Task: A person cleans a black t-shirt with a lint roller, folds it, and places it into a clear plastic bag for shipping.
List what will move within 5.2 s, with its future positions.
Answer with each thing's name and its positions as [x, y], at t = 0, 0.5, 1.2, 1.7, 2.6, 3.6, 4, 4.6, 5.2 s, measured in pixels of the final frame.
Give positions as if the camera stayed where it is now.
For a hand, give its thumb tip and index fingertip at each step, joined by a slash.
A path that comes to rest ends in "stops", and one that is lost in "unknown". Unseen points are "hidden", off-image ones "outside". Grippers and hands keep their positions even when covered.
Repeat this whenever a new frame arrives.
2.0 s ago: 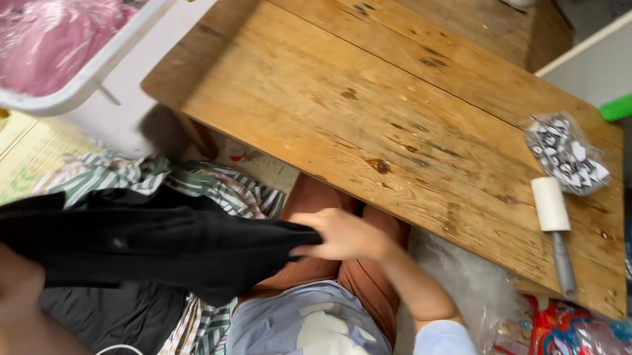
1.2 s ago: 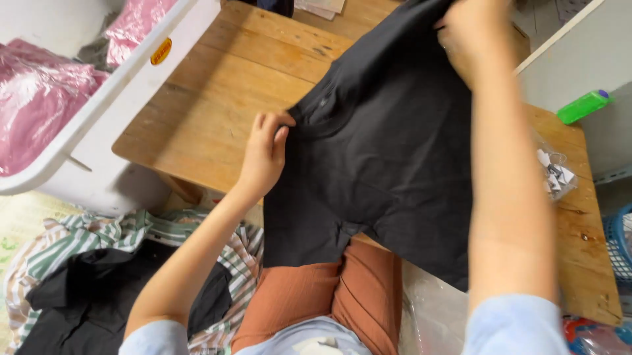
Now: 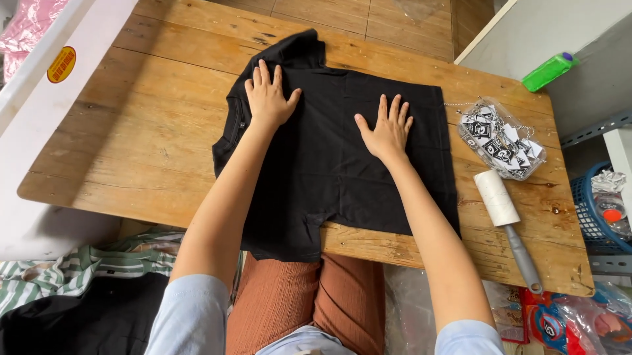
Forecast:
lint roller with gray handle: [506, 221] [506, 221] [506, 221] [505, 224] [373, 203] [467, 213] [395, 210] [279, 198] [298, 194]
left hand: [299, 91]/[276, 67] [311, 116]/[288, 89] [319, 144]/[302, 115] [314, 145]/[297, 115] [320, 151]/[307, 123] [314, 147]/[298, 119] [306, 143]/[294, 117] [236, 142]/[242, 125] [217, 118]/[200, 84]
right hand: [358, 116]/[385, 98] [361, 116]/[385, 100] [404, 155]/[425, 126] [508, 248]/[522, 243] [374, 222]/[383, 213] [459, 231]/[475, 234] [397, 227]/[411, 230] [297, 208]/[299, 196] [314, 200]/[315, 189]

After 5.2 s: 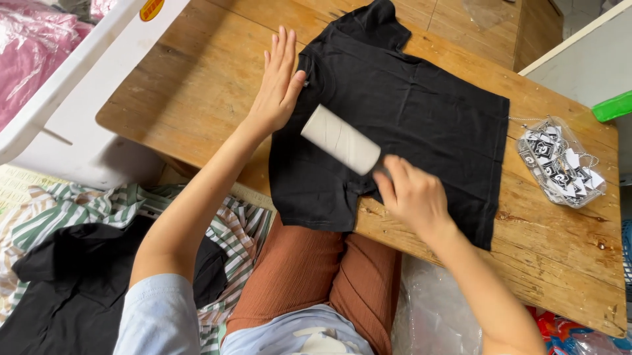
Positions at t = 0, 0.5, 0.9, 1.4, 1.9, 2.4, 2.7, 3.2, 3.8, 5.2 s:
lint roller with gray handle: [369, 162] [379, 54] [409, 9] [381, 22] [389, 40] [487, 102] [454, 115] [507, 134] [510, 204] [315, 200]
left hand: [304, 72]/[294, 34] [363, 115]/[359, 76] [361, 123]/[359, 90] [361, 121]/[359, 89] [364, 119]/[363, 87] [368, 121]/[367, 88] [367, 121]/[366, 89] [368, 120]/[367, 88] [374, 122]/[373, 91] [315, 78]/[328, 85]
right hand: [380, 172]/[385, 161] [387, 67]/[396, 66] [412, 21]/[421, 31] [387, 41]/[395, 42] [394, 63]/[403, 64] [481, 120]/[493, 118] [449, 139]/[472, 131] [488, 155]/[508, 155] [482, 224]/[499, 231] [327, 215]/[333, 202]

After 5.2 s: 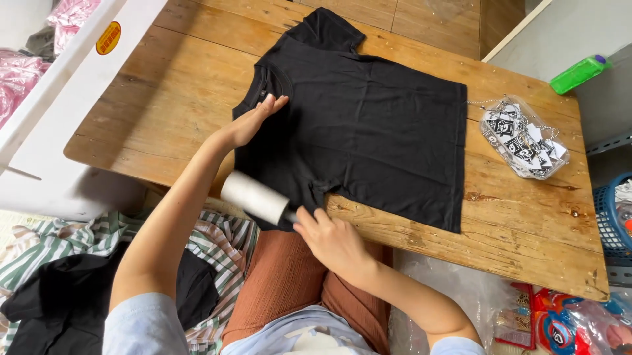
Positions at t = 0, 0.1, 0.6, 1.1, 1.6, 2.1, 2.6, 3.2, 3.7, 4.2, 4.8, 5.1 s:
black t-shirt: [351, 128] [351, 128] [351, 128] [351, 128] [351, 128] [351, 128] [351, 128] [359, 124] [387, 80] [367, 136] [351, 143] [347, 142]
lint roller with gray handle: [280, 211] [291, 216] [304, 132] [286, 188] [403, 205] [538, 238] [540, 238] [532, 227] stops
left hand: [271, 95]/[289, 99] [266, 93]/[287, 95] [250, 145]/[217, 102] [245, 205]/[185, 146] [313, 169]/[301, 123] [315, 184]/[319, 150] [265, 222]/[281, 204] [249, 170]/[271, 156] [225, 62]/[188, 42] unknown
right hand: [299, 224]/[305, 210] [310, 229]/[315, 216] [316, 152]/[326, 142] [305, 202]/[314, 192] [400, 232]/[407, 225] [531, 256]/[536, 263] [515, 252]/[532, 239] [496, 203]/[496, 194] outside [471, 99]/[505, 71] [419, 108]/[442, 77] [432, 110]/[444, 87]

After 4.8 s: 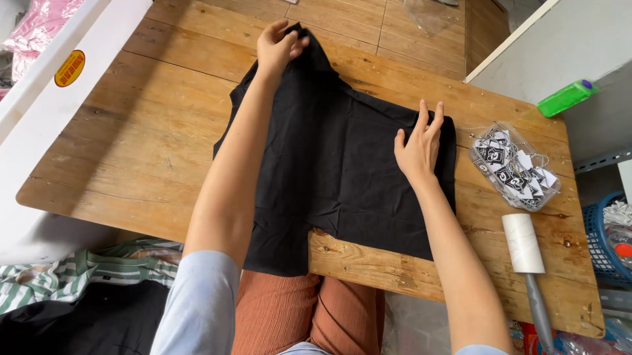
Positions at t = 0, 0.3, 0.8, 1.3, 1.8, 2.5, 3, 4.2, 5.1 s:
black t-shirt: [336, 168] [331, 168] [330, 161] [325, 156] stops
lint roller with gray handle: [529, 270] [529, 270] [529, 270] [529, 270] [514, 269] [253, 269] [265, 218] [318, 54] [385, 83]
left hand: [292, 36]/[286, 23] [308, 72]/[314, 52] [330, 126]/[321, 99] [249, 116]/[239, 93] [232, 117]/[231, 101] [227, 121]/[227, 104] [200, 102]/[189, 80] [277, 165]/[270, 128] [282, 163]/[276, 125]
right hand: [403, 133]/[425, 102] [417, 135]/[428, 112] [412, 125]/[423, 100] [520, 238]/[556, 215] [515, 282]/[526, 282] [290, 264]/[290, 254] [303, 208]/[306, 200] [331, 65]/[343, 64] [387, 98]/[404, 93]

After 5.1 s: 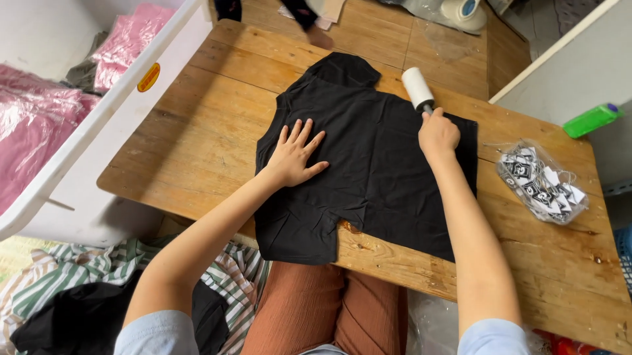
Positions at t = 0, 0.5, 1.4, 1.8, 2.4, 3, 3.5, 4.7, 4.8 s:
lint roller with gray handle: [424, 104] [456, 143] [424, 184] [455, 199] [478, 242] [412, 189] [301, 202] [526, 221] [531, 227]
right hand: [422, 118]/[437, 115] [452, 156]/[468, 153] [422, 202]/[445, 198] [450, 214]/[465, 217] [471, 261]/[488, 267] [413, 203]/[428, 210] [312, 214]/[326, 212] [523, 237]/[534, 247] [527, 244]/[540, 252]

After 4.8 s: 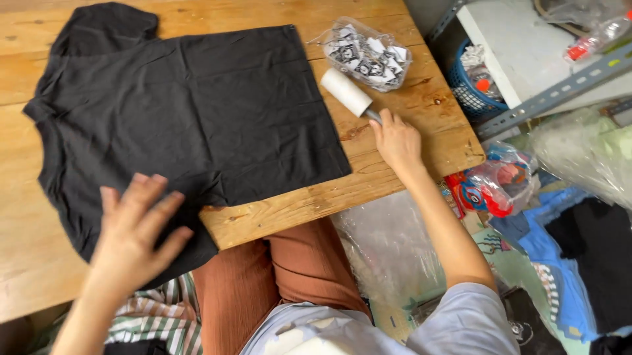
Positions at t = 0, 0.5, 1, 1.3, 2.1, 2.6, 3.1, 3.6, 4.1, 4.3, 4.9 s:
black t-shirt: [183, 126] [194, 133] [182, 134] [173, 120] [182, 114] [182, 118] [181, 122] [171, 134] [194, 163] [194, 163] [203, 164]
left hand: [179, 232]/[172, 193] [149, 288]/[150, 271] [48, 255]/[69, 213] [43, 140]/outside [70, 206]/[51, 195] [72, 206]/[52, 184] [66, 212]/[58, 193] [131, 211]/[116, 181] [112, 158]/[84, 134] [106, 80]/[80, 58] [92, 62]/[86, 53]
right hand: [374, 121]/[387, 122] [338, 176]/[334, 163] [336, 142]/[331, 138] [310, 127]/[300, 109] [327, 127]/[319, 117] [320, 135]/[315, 121] [329, 144]/[321, 136] [320, 158]/[295, 155] [314, 146]/[300, 139] [295, 103]/[284, 95] [293, 80]/[286, 75]

